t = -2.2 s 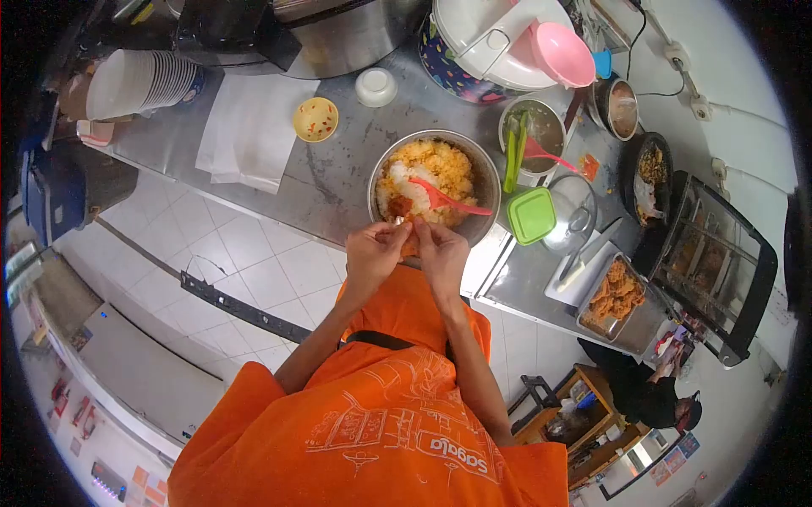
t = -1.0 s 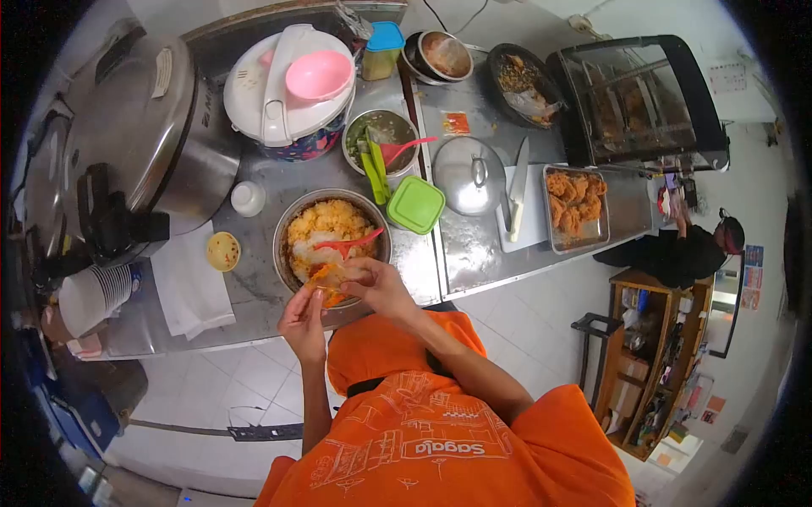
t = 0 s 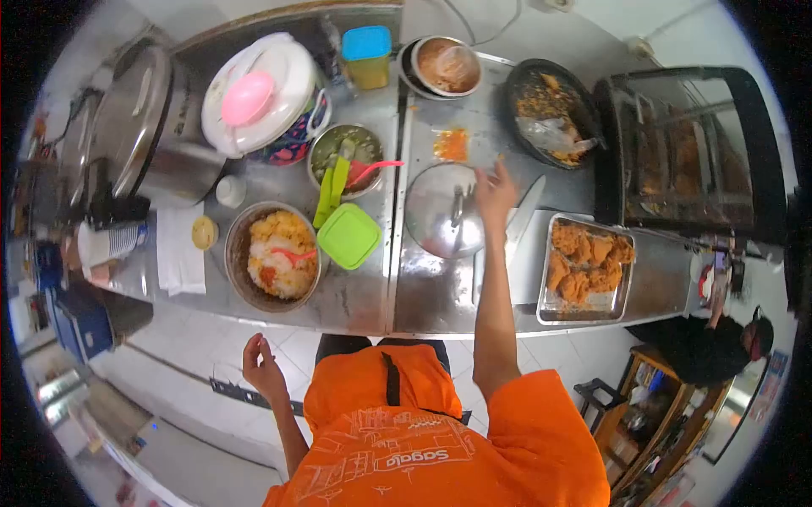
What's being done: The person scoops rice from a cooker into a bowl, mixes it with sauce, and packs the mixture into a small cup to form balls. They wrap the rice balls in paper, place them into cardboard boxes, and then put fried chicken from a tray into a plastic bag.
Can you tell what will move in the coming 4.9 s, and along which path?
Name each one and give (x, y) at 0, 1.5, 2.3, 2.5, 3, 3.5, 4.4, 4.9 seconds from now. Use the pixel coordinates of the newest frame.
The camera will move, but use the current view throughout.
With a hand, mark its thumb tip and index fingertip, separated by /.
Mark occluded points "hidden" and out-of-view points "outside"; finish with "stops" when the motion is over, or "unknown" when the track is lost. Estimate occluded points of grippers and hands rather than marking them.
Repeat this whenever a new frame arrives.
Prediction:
red rice paddle: (293, 256) (296, 266) (258, 269) (275, 260) (260, 266) (256, 276) (282, 285) (272, 273)
left hand: (262, 341)/(259, 335) (238, 258)/(240, 246) (238, 251)/(241, 240) (229, 249)/(238, 245) (221, 250)/(235, 243) stops
right hand: (480, 170)/(496, 164) (301, 273)/(304, 279) (260, 285)/(266, 286) (283, 280)/(289, 280) (268, 283)/(276, 286) (270, 284)/(270, 276) (290, 287)/(296, 287) (283, 286)/(292, 287)

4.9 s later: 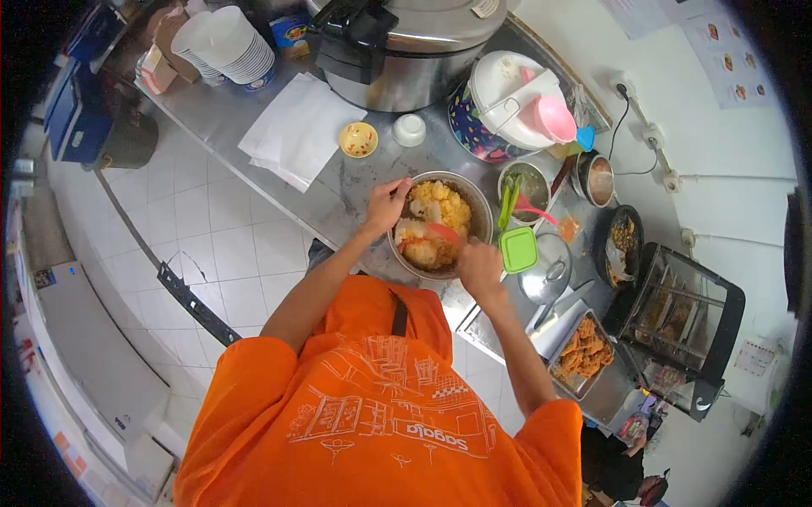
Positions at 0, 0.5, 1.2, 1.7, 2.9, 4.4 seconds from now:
red rice paddle: (448, 234) (452, 227) (428, 235) (420, 248) (430, 249) (430, 254)
right hand: (458, 252)/(460, 258) (463, 238)/(464, 246) (445, 250)/(443, 242) (430, 260)/(430, 257) (437, 258)/(439, 261) (444, 257)/(447, 262)

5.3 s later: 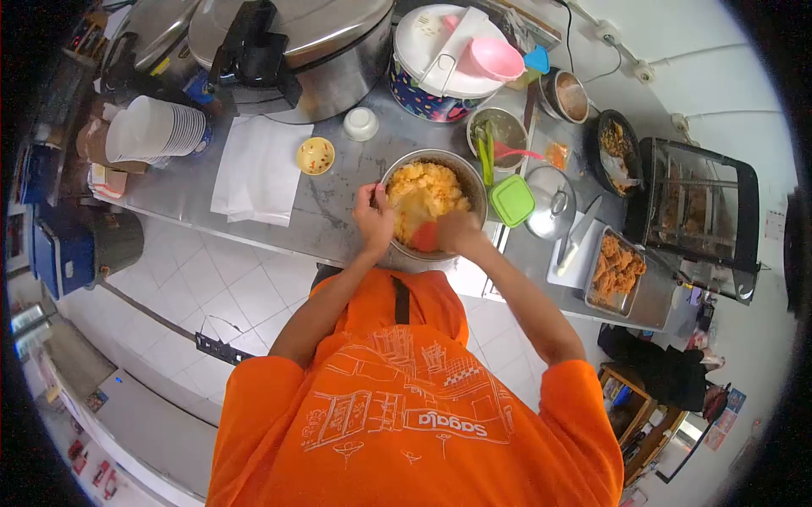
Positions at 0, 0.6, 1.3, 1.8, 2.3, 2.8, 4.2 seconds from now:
red rice paddle: (428, 234) (447, 226) (408, 213) (436, 192) (423, 222) (418, 224) (428, 231)
right hand: (443, 239)/(448, 235) (445, 226)/(447, 232) (427, 229)/(428, 225) (450, 212)/(453, 214) (440, 236)/(441, 233) (439, 226)/(440, 226) (438, 235)/(439, 232)

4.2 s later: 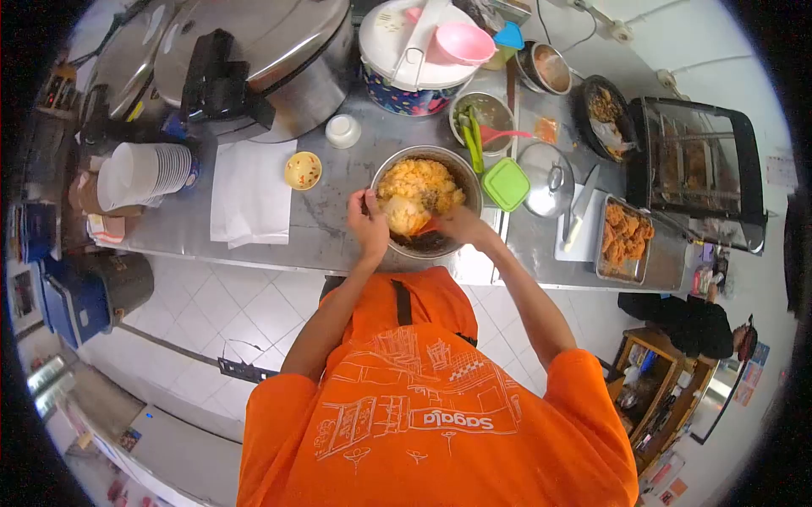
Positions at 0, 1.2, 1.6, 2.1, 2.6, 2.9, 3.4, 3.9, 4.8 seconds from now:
red rice paddle: (426, 228) (421, 227) (449, 205) (425, 227) (399, 226) (434, 193) (430, 208) (447, 214) (433, 221)
left hand: (370, 192)/(372, 194) (371, 191)/(371, 192) (371, 192)/(370, 191) (372, 192)/(373, 192) (372, 192)/(371, 193) (367, 193)/(368, 195) (371, 193)/(372, 195) (294, 199)/(295, 198) (285, 214)/(278, 202)
right hand: (437, 230)/(437, 227) (428, 228)/(429, 229) (461, 210)/(466, 215) (439, 228)/(441, 226) (406, 226)/(411, 225) (443, 196)/(452, 195) (450, 213)/(452, 212) (455, 220)/(456, 219) (444, 229)/(449, 227)

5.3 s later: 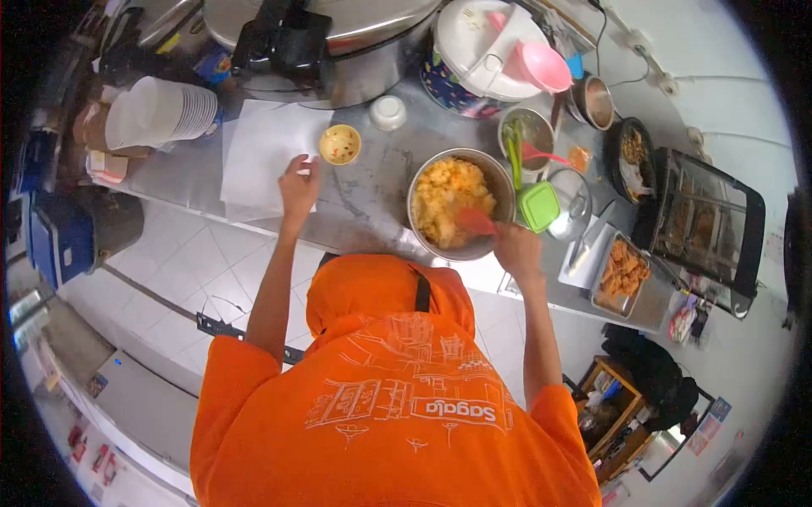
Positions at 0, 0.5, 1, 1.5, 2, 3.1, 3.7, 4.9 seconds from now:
red rice paddle: (481, 224) (465, 219) (471, 217) (438, 228) (476, 231) (452, 242) (444, 244) (496, 243)
small yellow cup: (340, 144) (345, 140) (394, 163) (417, 172) (409, 171) (415, 205) (420, 204) (435, 203)
left hand: (321, 164)/(308, 157) (364, 153)/(320, 124) (414, 178)/(375, 152) (436, 186)/(394, 159) (399, 172)/(403, 148) (396, 213)/(403, 182) (400, 211)/(404, 179) (424, 175)/(438, 176)
right hand: (497, 228)/(498, 230) (484, 230)/(486, 224) (479, 237)/(479, 232) (451, 237)/(453, 230) (489, 243)/(483, 236) (463, 254)/(465, 256) (462, 253)/(459, 248) (502, 250)/(497, 241)

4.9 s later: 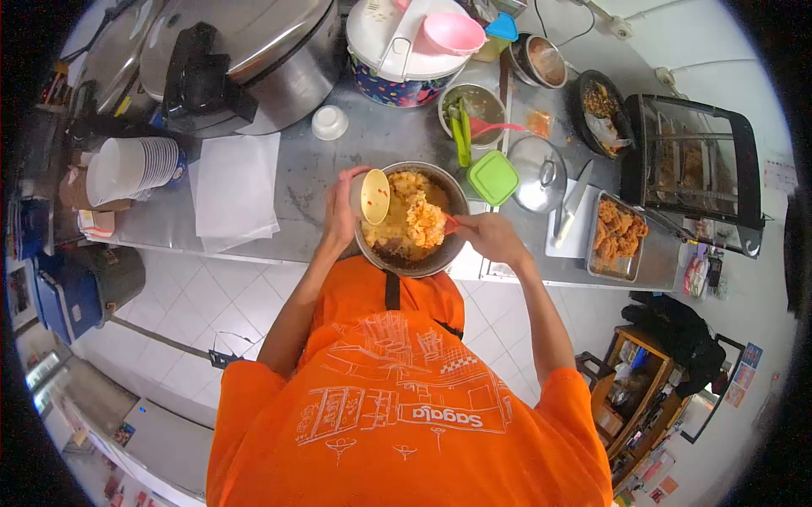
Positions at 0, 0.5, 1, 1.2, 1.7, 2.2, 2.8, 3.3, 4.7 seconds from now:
red rice paddle: (449, 224) (422, 215) (415, 226) (441, 222) (409, 242) (406, 241) (434, 236) (397, 228) (435, 233)
small yellow cup: (370, 196) (404, 211) (408, 216) (398, 216) (380, 223) (376, 218) (361, 192) (368, 193) (421, 218)
left hand: (347, 170)/(369, 169) (394, 185)/(415, 193) (394, 186)/(412, 189) (390, 190)/(411, 193) (364, 211)/(378, 200) (365, 208)/(376, 194) (333, 187)/(350, 171) (341, 192)/(353, 173) (407, 192)/(427, 194)
right hand: (457, 231)/(451, 222) (441, 243)/(440, 219) (425, 248)/(427, 258) (457, 245)/(452, 247) (426, 249)/(428, 250) (415, 248)/(422, 250) (452, 239)/(454, 245) (410, 239)/(413, 240) (450, 252)/(448, 256)

